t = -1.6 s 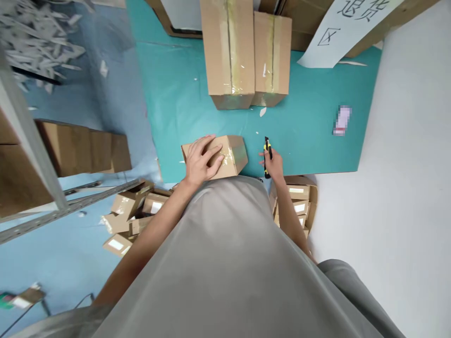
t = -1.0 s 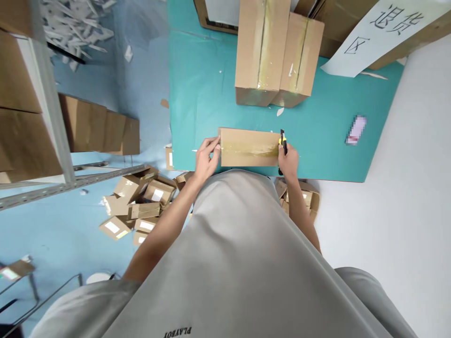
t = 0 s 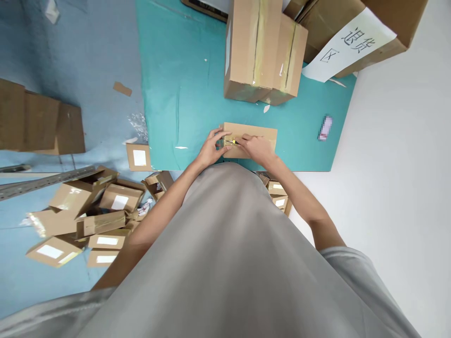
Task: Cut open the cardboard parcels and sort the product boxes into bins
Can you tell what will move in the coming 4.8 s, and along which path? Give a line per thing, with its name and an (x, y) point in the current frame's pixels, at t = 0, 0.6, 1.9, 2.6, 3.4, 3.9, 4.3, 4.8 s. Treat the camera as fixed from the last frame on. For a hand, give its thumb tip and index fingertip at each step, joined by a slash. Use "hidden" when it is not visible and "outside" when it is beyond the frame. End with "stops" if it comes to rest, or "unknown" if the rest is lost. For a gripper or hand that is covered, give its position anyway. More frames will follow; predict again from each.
small cardboard parcel: (249, 142) (249, 141) (233, 143) (247, 141) stops
black and yellow utility knife: (237, 143) (250, 142) (270, 154) (276, 153) (234, 149) (231, 153) (233, 164) (238, 156)
left hand: (231, 147)/(230, 133) (231, 145)/(227, 132) (203, 146)/(195, 129) (235, 129)/(232, 123) (235, 129)/(234, 125) (233, 130)/(234, 126) (232, 129)/(232, 125) (234, 126)/(230, 123)
right hand: (240, 144)/(236, 140) (255, 142)/(250, 142) (263, 143)/(263, 152) (267, 150)/(265, 145) (231, 150)/(234, 144) (232, 158)/(234, 154) (234, 170)/(236, 164) (239, 160)/(237, 154)

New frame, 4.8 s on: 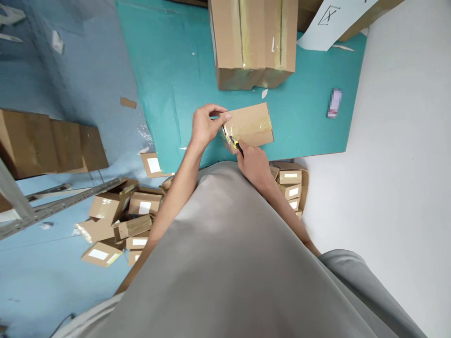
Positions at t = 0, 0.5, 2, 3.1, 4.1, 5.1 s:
small cardboard parcel: (247, 128) (247, 128) (239, 128) (237, 129) (237, 132) (242, 130)
black and yellow utility knife: (237, 146) (234, 147) (281, 129) (283, 120) (282, 128) (298, 130)
left hand: (230, 116)/(225, 113) (229, 117)/(226, 114) (269, 127)/(267, 123) (266, 128)/(264, 124) (263, 129)/(262, 125) (187, 125)/(189, 129)
right hand: (239, 150)/(237, 144) (235, 151)/(235, 147) (276, 133)/(270, 124) (275, 131)/(270, 119) (276, 139)/(269, 136) (276, 122)/(283, 111)

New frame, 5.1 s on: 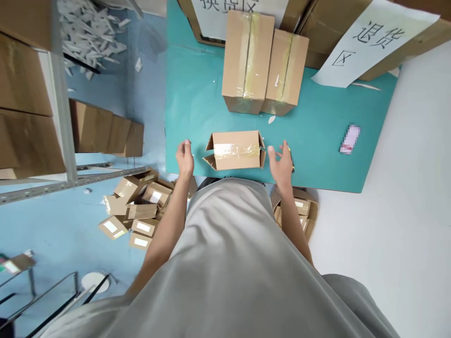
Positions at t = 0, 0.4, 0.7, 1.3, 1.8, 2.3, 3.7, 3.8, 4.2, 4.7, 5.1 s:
small cardboard parcel: (236, 150) (250, 147) (248, 147) (231, 146) (229, 147) (231, 138) (226, 149) stops
clear bubble wrap sheet: hidden hidden hidden (212, 144) (212, 144) (212, 144) (229, 142) (229, 141) (207, 84) (181, 75) (192, 104)
left hand: (186, 138)/(192, 141) (209, 138)/(217, 147) (217, 135)/(218, 140) (206, 155)/(203, 133) (209, 163)/(202, 133) (210, 157)/(224, 144) (214, 144)/(222, 147) (215, 142)/(222, 145) (201, 82)/(212, 83) (162, 73)/(169, 66) (183, 102)/(182, 86)
right hand: (269, 149)/(282, 139) (261, 147)/(271, 140) (272, 150)/(278, 143) (259, 148)/(264, 141) (259, 126)/(260, 131) (257, 122)/(258, 121) (241, 150)/(238, 151) (241, 149)/(238, 151) (215, 92)/(211, 96) (177, 79)/(172, 76) (218, 107)/(212, 96)

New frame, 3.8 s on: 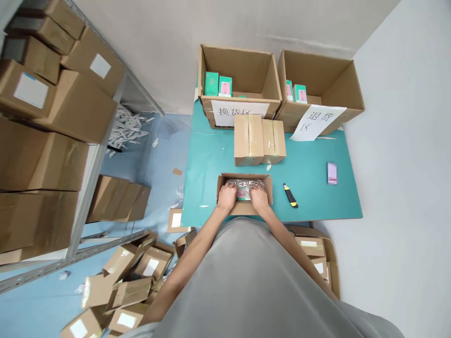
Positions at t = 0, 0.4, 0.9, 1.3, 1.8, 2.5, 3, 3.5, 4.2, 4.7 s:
clear bubble wrap sheet: (243, 188) (231, 154) (207, 150) (209, 166) stops
green and pink product box: (243, 194) (243, 194) (243, 194) (243, 194) (241, 195) (239, 192) (247, 171) (236, 172) (223, 180) (218, 188)
left hand: (232, 191)/(237, 192) (233, 154)/(238, 154) (202, 152)/(205, 147) (214, 166)/(212, 157) (230, 196)/(235, 188) (233, 200)/(232, 178) (235, 191)/(234, 175) (229, 199)/(223, 185) (212, 209)/(203, 192) (205, 218)/(195, 201)
right hand: (253, 193)/(250, 195) (239, 158)/(234, 160) (210, 154)/(205, 152) (237, 165)/(231, 159) (253, 197)/(249, 194) (257, 195)/(251, 188) (245, 187)/(249, 178) (234, 185)/(245, 162) (220, 164)/(221, 163) (218, 176)/(215, 175)

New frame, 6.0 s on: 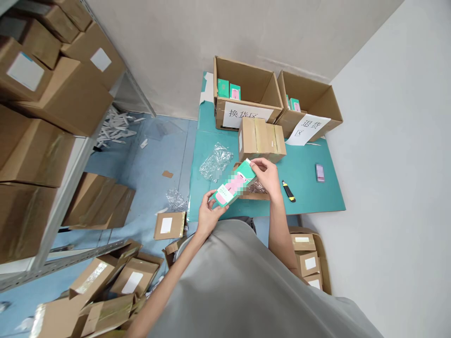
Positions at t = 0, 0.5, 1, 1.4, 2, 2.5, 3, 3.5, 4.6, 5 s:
left hand: (229, 206)/(216, 192) (223, 198)/(218, 190) (232, 206)/(226, 192) (228, 202)/(227, 195) (229, 202)/(222, 195) (232, 206)/(226, 195) (224, 203)/(223, 200) (227, 205)/(221, 194) (219, 189)/(220, 189) (234, 182)/(234, 176)
right hand: (250, 163)/(249, 164) (241, 160)/(238, 159) (237, 161)/(242, 160) (243, 161)/(246, 157) (235, 167)/(242, 161) (240, 166)/(243, 162) (239, 169)/(240, 164) (241, 169)/(243, 165) (243, 185)/(242, 177) (239, 205)/(235, 200)

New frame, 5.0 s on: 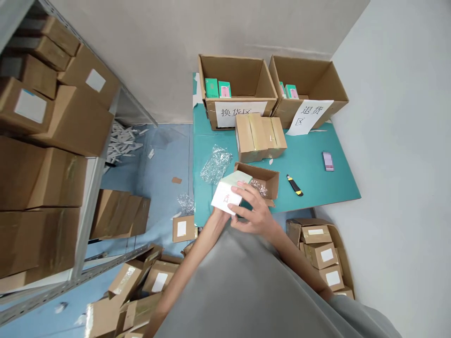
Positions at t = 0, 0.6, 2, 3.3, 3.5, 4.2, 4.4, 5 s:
green and pink product box: (231, 192) (271, 158) (311, 111) (308, 91) (315, 88) hidden hidden hidden
left hand: (231, 186)/(231, 180) (274, 160)/(258, 147) (312, 118)/(300, 117) (305, 91)/(310, 88) (287, 108)/(287, 108) (236, 177)/(231, 175) (237, 179)/(235, 178) (218, 175)/(210, 170)
right hand: (235, 212)/(227, 209) (282, 142)/(271, 148) (315, 119)/(305, 118) (308, 86)/(303, 88) (326, 102)/(318, 104) (271, 184)/(270, 187) (282, 175)/(280, 179) (288, 180)/(287, 179)

